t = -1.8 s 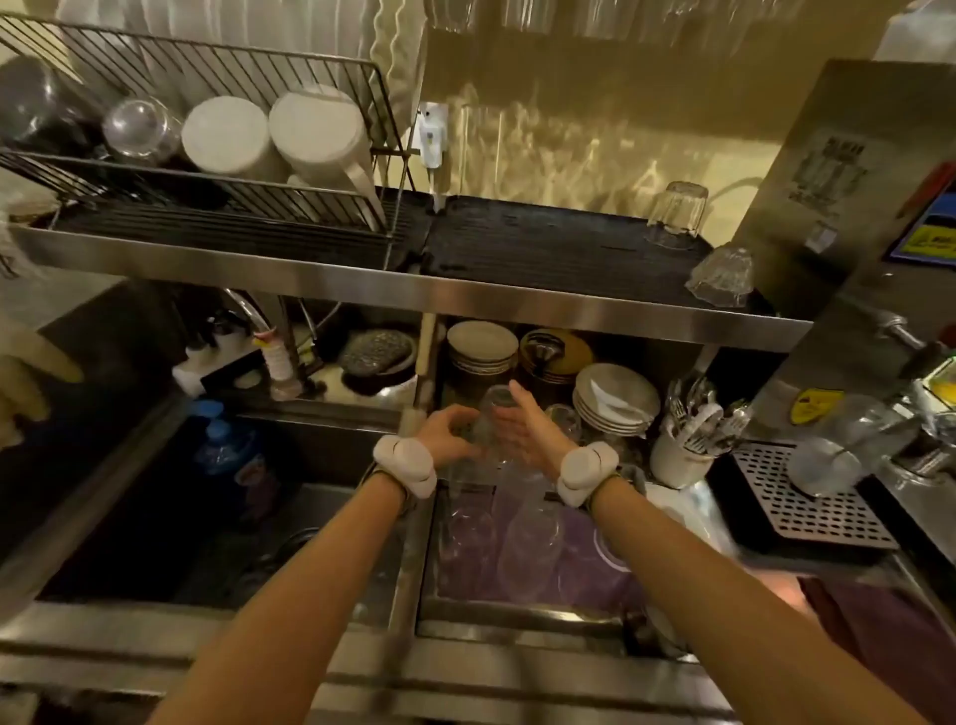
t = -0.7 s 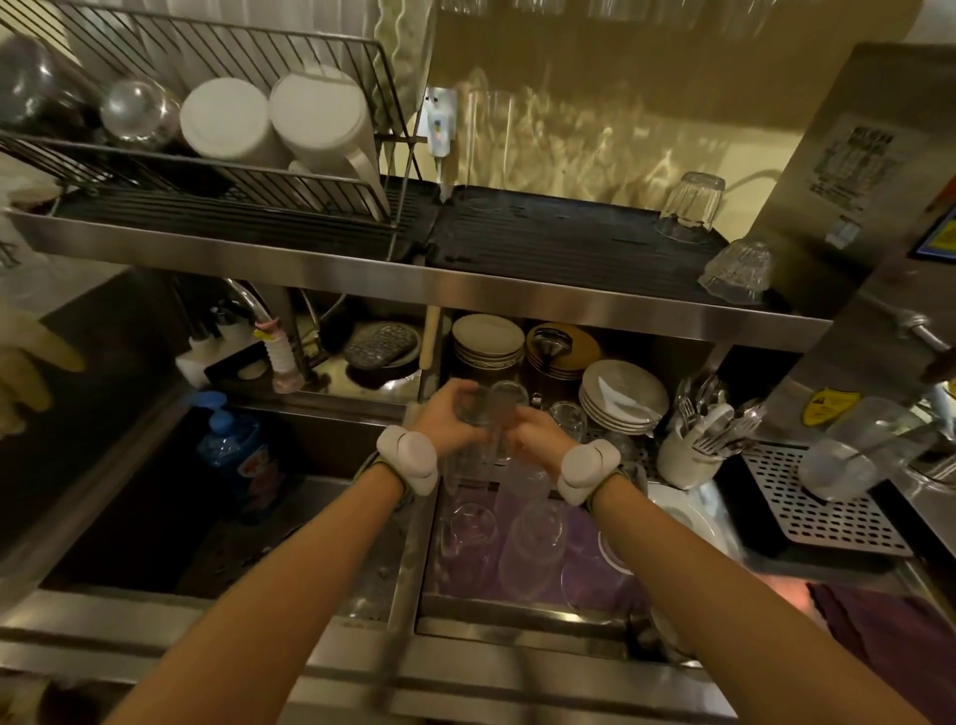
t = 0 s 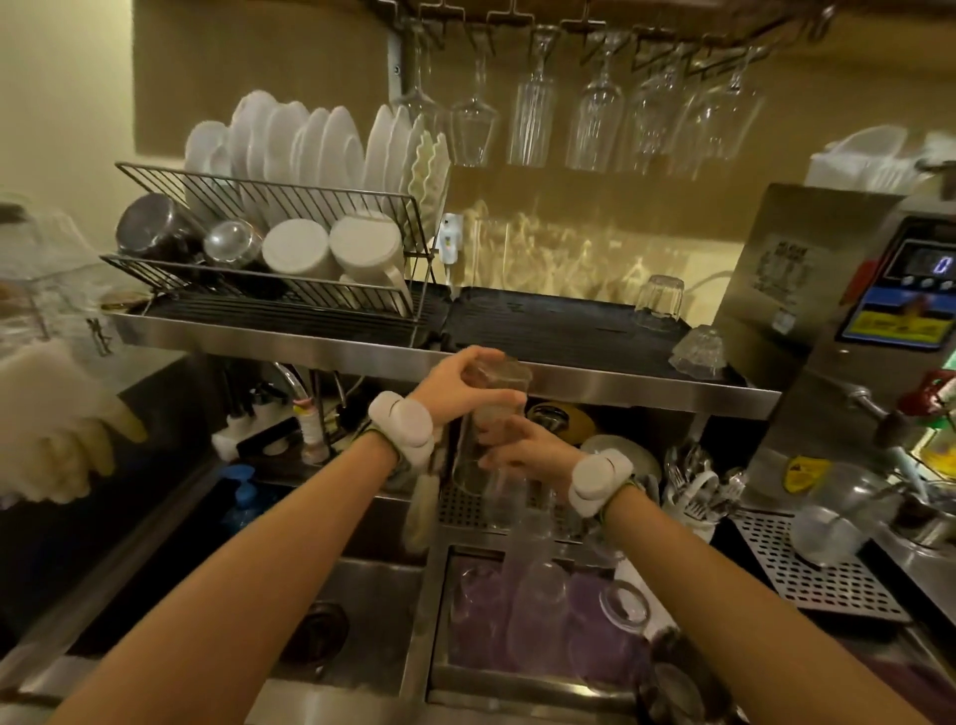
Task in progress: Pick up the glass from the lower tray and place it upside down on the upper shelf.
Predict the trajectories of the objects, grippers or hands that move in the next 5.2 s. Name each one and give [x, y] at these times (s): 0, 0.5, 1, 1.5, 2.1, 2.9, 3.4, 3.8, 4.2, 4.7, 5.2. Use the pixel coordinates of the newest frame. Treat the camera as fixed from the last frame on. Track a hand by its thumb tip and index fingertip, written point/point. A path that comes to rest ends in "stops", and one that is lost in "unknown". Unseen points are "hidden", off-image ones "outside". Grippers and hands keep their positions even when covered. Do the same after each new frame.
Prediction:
tall clear straight glass: [490, 426] [502, 295] [524, 264] [502, 272] [490, 261] stops
left hand: [518, 395]/[508, 356] [516, 240]/[503, 227] [479, 279]/[488, 287] [483, 292]/[475, 313] [484, 294]/[476, 312] [482, 293]/[475, 311] [481, 289]/[477, 314] [480, 339]/[483, 363] [485, 428]/[498, 430] [479, 583]/[472, 539] [492, 615]/[481, 560]
right hand: [481, 464]/[476, 427] [495, 323]/[492, 308] [506, 279]/[522, 268] [481, 286]/[501, 277] [472, 287]/[495, 282] [474, 294]/[507, 291] [489, 309]/[495, 303] [474, 348]/[462, 350] [488, 409]/[469, 426] [492, 496]/[472, 528] [485, 517]/[463, 557]

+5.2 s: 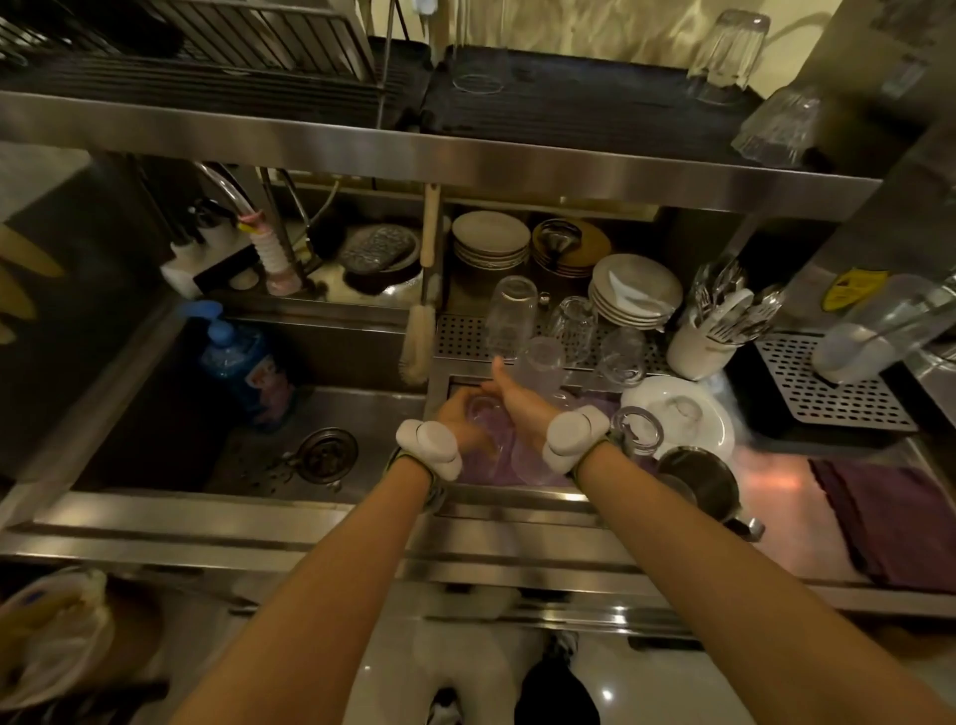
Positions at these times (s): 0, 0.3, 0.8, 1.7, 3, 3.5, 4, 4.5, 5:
clear faceted tumbler: [487, 433] [484, 424] [479, 337] [481, 101] [482, 58] [479, 53] [480, 51] [477, 44] [477, 44]
left hand: [497, 450]/[484, 398] [496, 440]/[484, 396] [491, 325]/[465, 286] [535, 46]/[493, 25] [464, 55]/[449, 32] [468, 71]/[446, 25] [477, 72]/[436, 39] [481, 88]/[486, 80] [506, 200]/[518, 191]
right hand: [488, 356]/[465, 396] [475, 365]/[467, 392] [474, 325]/[466, 326] [468, 151]/[484, 108] [453, 81]/[497, 57] [458, 82]/[495, 56] [463, 92]/[504, 74] [488, 88]/[498, 80] [512, 207]/[498, 205]

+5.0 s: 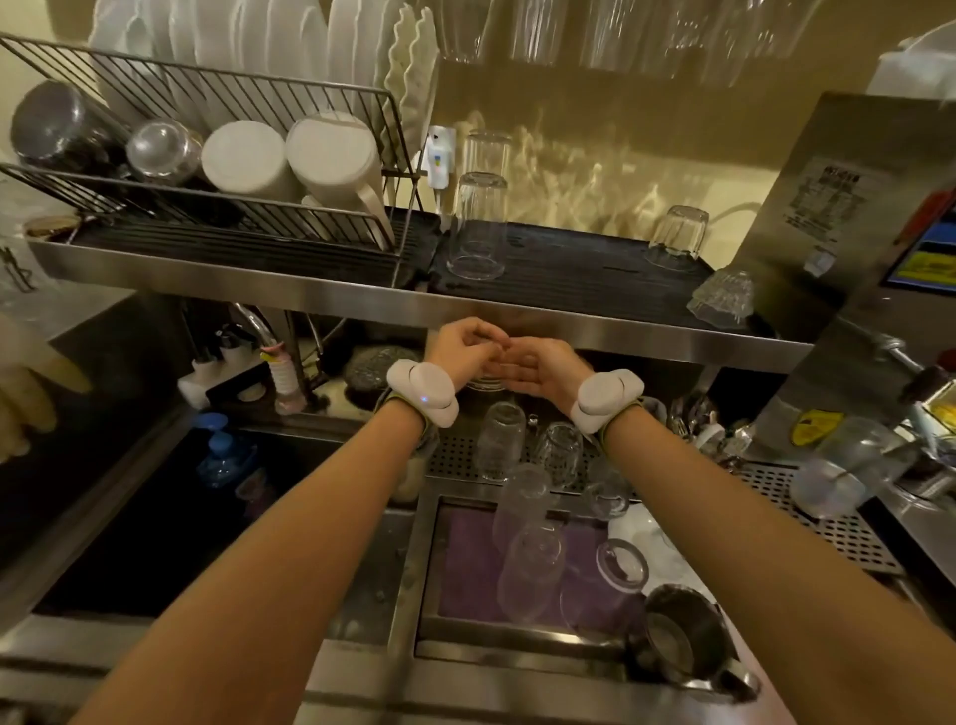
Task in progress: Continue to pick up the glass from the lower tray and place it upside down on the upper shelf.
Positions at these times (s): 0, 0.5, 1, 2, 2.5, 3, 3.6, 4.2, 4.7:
ribbed clear tumbler: [500, 439] [500, 439] [503, 437] [496, 421] [486, 402] [510, 328] [577, 229] [562, 232] [548, 224]
left hand: [496, 349]/[507, 342] [510, 413]/[500, 388] [518, 444]/[491, 405] [513, 409]/[493, 390] [513, 402]/[495, 367] [553, 299]/[518, 276] [545, 213]/[541, 243] [542, 260]/[524, 261] [536, 264]/[524, 262]
right hand: [502, 354]/[490, 350] [523, 385]/[518, 390] [526, 394]/[513, 411] [498, 425]/[495, 400] [498, 428]/[472, 381] [513, 348]/[492, 326] [559, 231]/[580, 222] [538, 234]/[563, 227] [532, 259]/[539, 244]

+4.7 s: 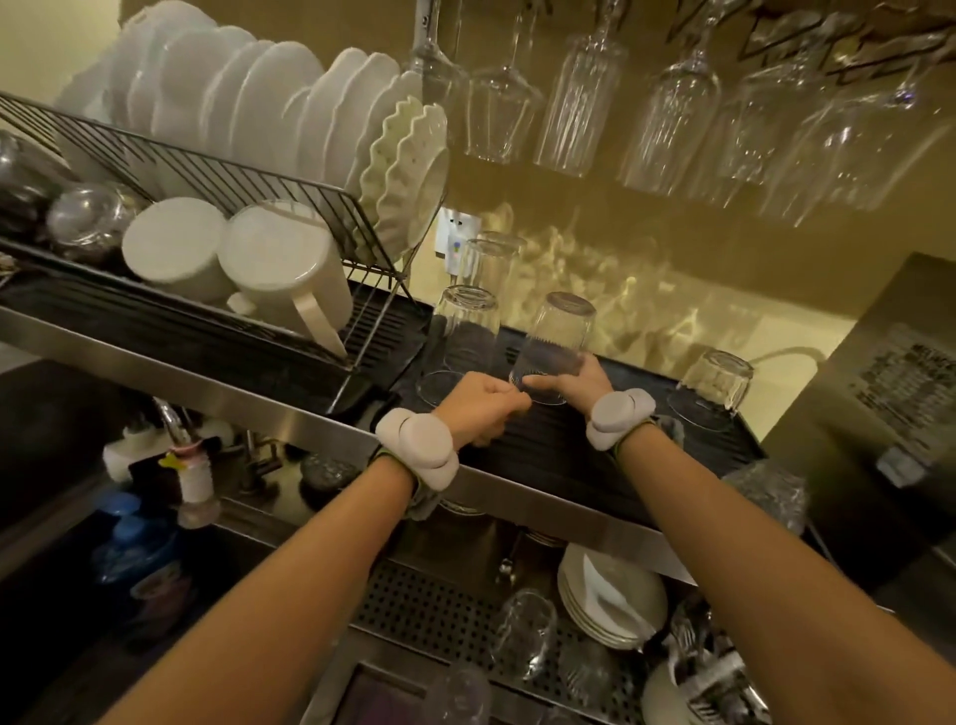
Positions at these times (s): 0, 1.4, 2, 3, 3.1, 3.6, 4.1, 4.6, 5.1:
ribbed clear tumbler: [553, 348] [549, 329] [553, 320] stops
tall textured glass: [456, 697] [456, 697] [456, 697] [456, 697] [455, 710] [454, 698] [454, 674] [467, 629] [507, 533]
left hand: [520, 406]/[499, 408] [509, 392]/[485, 402] [503, 449]/[514, 444] [476, 700]/[462, 636] [482, 706]/[468, 645] [471, 702]/[463, 657] [484, 673]/[478, 614] [528, 590]/[500, 534] [578, 457]/[555, 421]
right hand: [526, 386]/[541, 366] [520, 364]/[584, 365] [491, 383]/[473, 394] [480, 613]/[448, 629] [474, 661]/[454, 636] [477, 715]/[454, 666] [479, 711]/[448, 637] [469, 675]/[437, 601] [488, 553]/[472, 487]

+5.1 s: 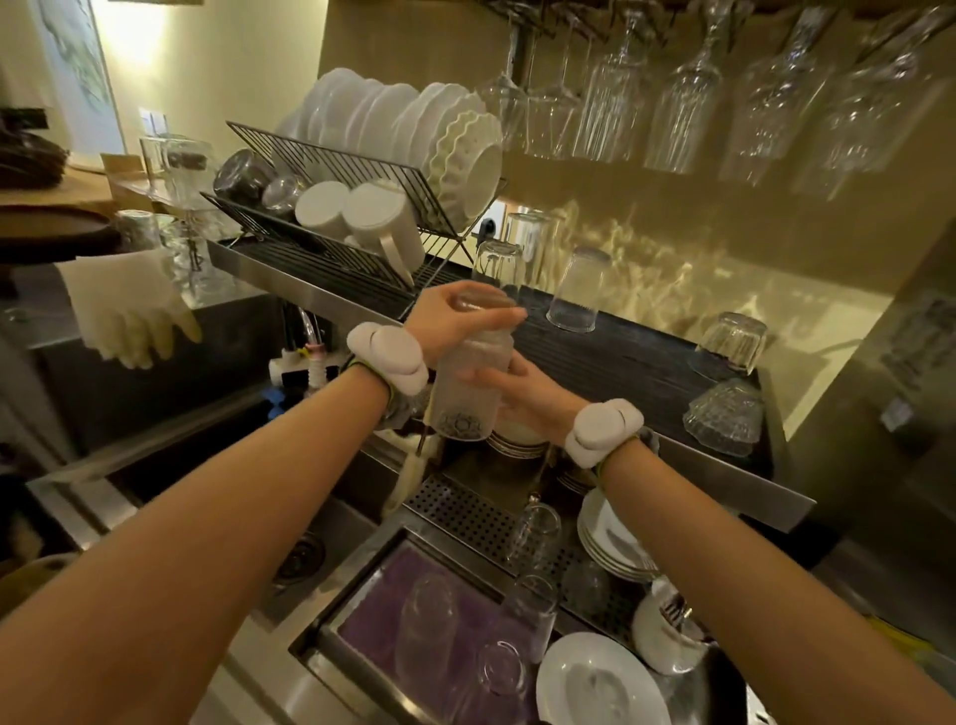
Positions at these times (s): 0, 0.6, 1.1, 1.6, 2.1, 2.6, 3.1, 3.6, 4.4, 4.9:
tall textured glass: [472, 366] [531, 271] [557, 294] [567, 300] [568, 298] [570, 297] [572, 288] stops
left hand: [519, 318]/[513, 301] [562, 243]/[540, 226] [559, 294]/[546, 278] [572, 288]/[553, 279] [580, 291]/[554, 278] [578, 303]/[547, 287] [555, 312]/[544, 306] [503, 376]/[503, 358] [459, 610]/[452, 561] [458, 639]/[435, 552]
right hand: [458, 375]/[457, 340] [514, 266]/[530, 250] [542, 296]/[557, 285] [548, 304]/[558, 298] [549, 297]/[561, 305] [547, 310]/[589, 315] [549, 323]/[549, 315] [510, 383]/[491, 368] [466, 545]/[440, 573] [458, 563]/[439, 586]

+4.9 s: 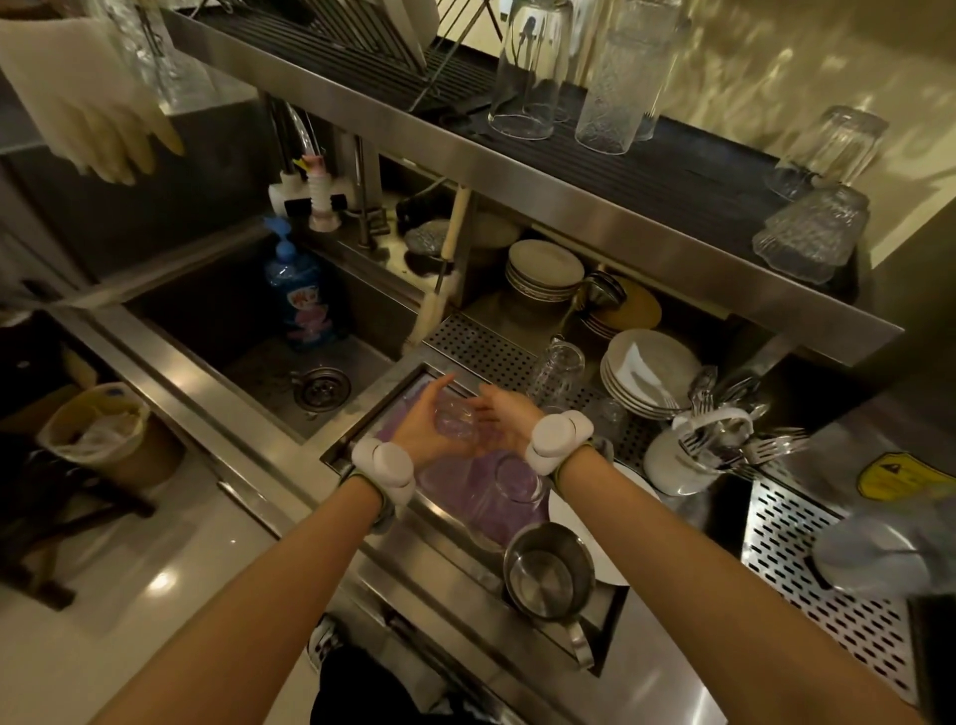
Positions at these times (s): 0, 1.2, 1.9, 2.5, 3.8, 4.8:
tall textured glass: [451, 438] [462, 215] [571, 40] [593, 84] [594, 87] [599, 73]
left hand: [477, 454]/[455, 380] [511, 180]/[498, 138] outside [626, 81]/[590, 55] [624, 89]/[576, 58] [590, 144]/[569, 108]
right hand: [478, 389]/[459, 410] [456, 247]/[459, 225] [542, 64]/[559, 60] [578, 107]/[597, 103] [574, 117]/[603, 125] [623, 134]/[614, 137]

